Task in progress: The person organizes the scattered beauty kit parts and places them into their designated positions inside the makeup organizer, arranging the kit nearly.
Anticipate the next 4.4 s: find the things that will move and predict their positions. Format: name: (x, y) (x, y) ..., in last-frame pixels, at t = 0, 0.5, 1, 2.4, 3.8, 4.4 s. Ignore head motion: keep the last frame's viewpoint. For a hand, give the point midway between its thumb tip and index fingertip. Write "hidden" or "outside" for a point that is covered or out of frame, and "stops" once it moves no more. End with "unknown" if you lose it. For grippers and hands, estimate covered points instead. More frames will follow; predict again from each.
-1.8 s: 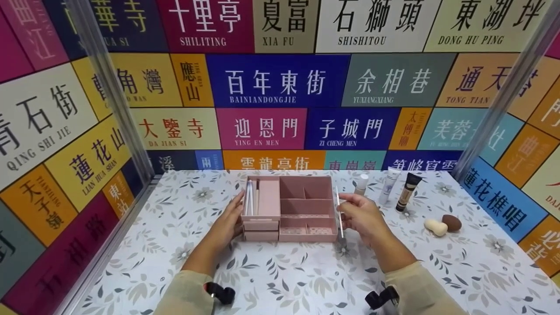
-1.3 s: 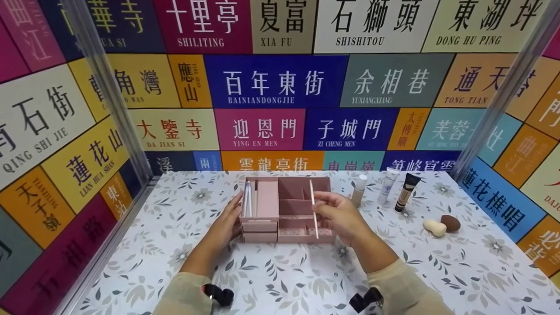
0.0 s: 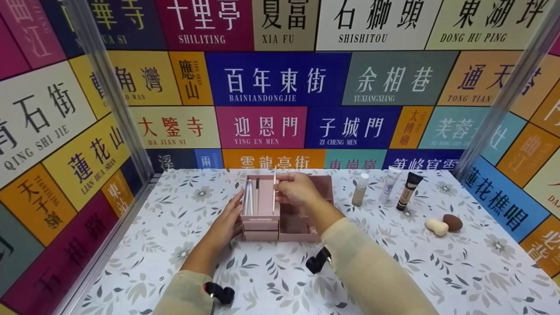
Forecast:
right hand: (279, 179) (278, 179) (290, 182) (400, 195) (444, 210) (440, 215)

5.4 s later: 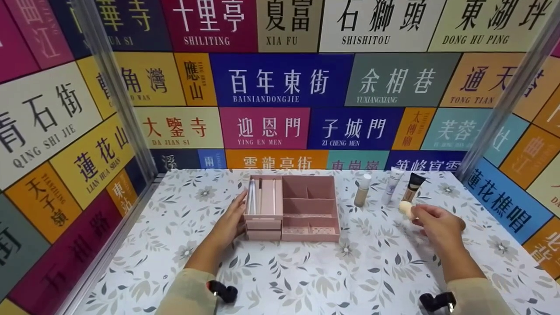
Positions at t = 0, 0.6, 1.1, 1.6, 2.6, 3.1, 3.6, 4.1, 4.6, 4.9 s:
cream makeup sponge: (408, 209) (366, 208) (338, 209) (305, 211) (297, 227) stops
right hand: (416, 200) (377, 200) (349, 201) (315, 203) (306, 217) (305, 219) (307, 216) (310, 213) (326, 199) (347, 195)

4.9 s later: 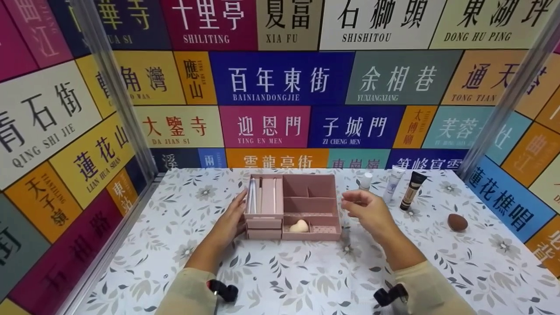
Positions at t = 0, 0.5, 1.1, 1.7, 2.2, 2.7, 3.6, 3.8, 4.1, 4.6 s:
brown makeup sponge: (458, 222) (458, 222) (458, 222) (458, 222) (456, 222) (461, 222) (460, 221) (460, 219) (456, 212) (442, 196)
right hand: (347, 194) (396, 189) (434, 187) (460, 197) (461, 203) (464, 211) (464, 213) (466, 210) (464, 203) (448, 191)

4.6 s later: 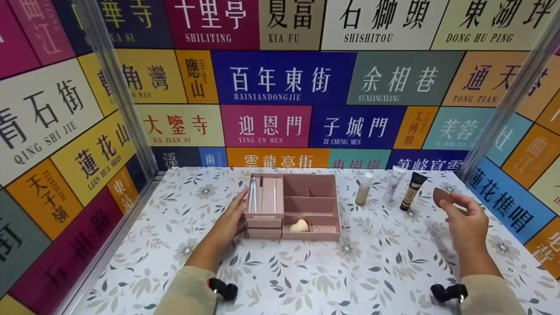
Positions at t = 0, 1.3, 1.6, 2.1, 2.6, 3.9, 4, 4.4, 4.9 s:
brown makeup sponge: (442, 197) (374, 193) (356, 196) (338, 201) (331, 211) (322, 224) stops
right hand: (449, 192) (383, 190) (366, 193) (346, 197) (340, 209) (334, 220) (334, 219) (337, 215) (354, 199)

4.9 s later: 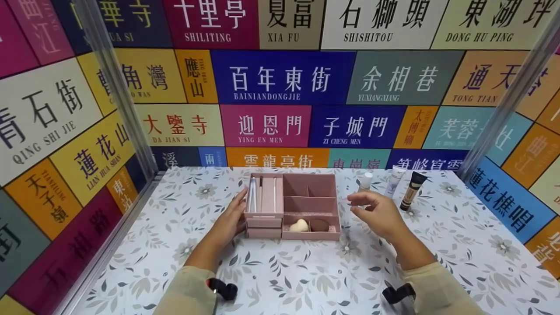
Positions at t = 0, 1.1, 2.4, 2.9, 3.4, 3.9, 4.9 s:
black and beige cosmetic tube: (412, 191) (412, 191) (412, 191) (412, 191) (413, 190) (399, 185) (321, 179)
right hand: (354, 199) (415, 179) (426, 183) (424, 175) (423, 175) (411, 167) (331, 165)

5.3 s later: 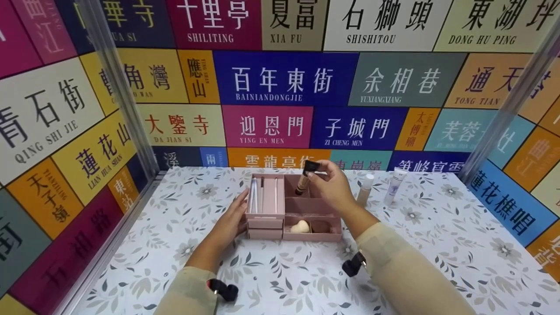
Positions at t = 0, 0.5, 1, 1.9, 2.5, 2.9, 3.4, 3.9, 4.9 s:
black and beige cosmetic tube: (305, 178) (292, 183) stops
right hand: (315, 167) (300, 174) (298, 176) (327, 176) (371, 186) (391, 184) (401, 181) (402, 174) (403, 174)

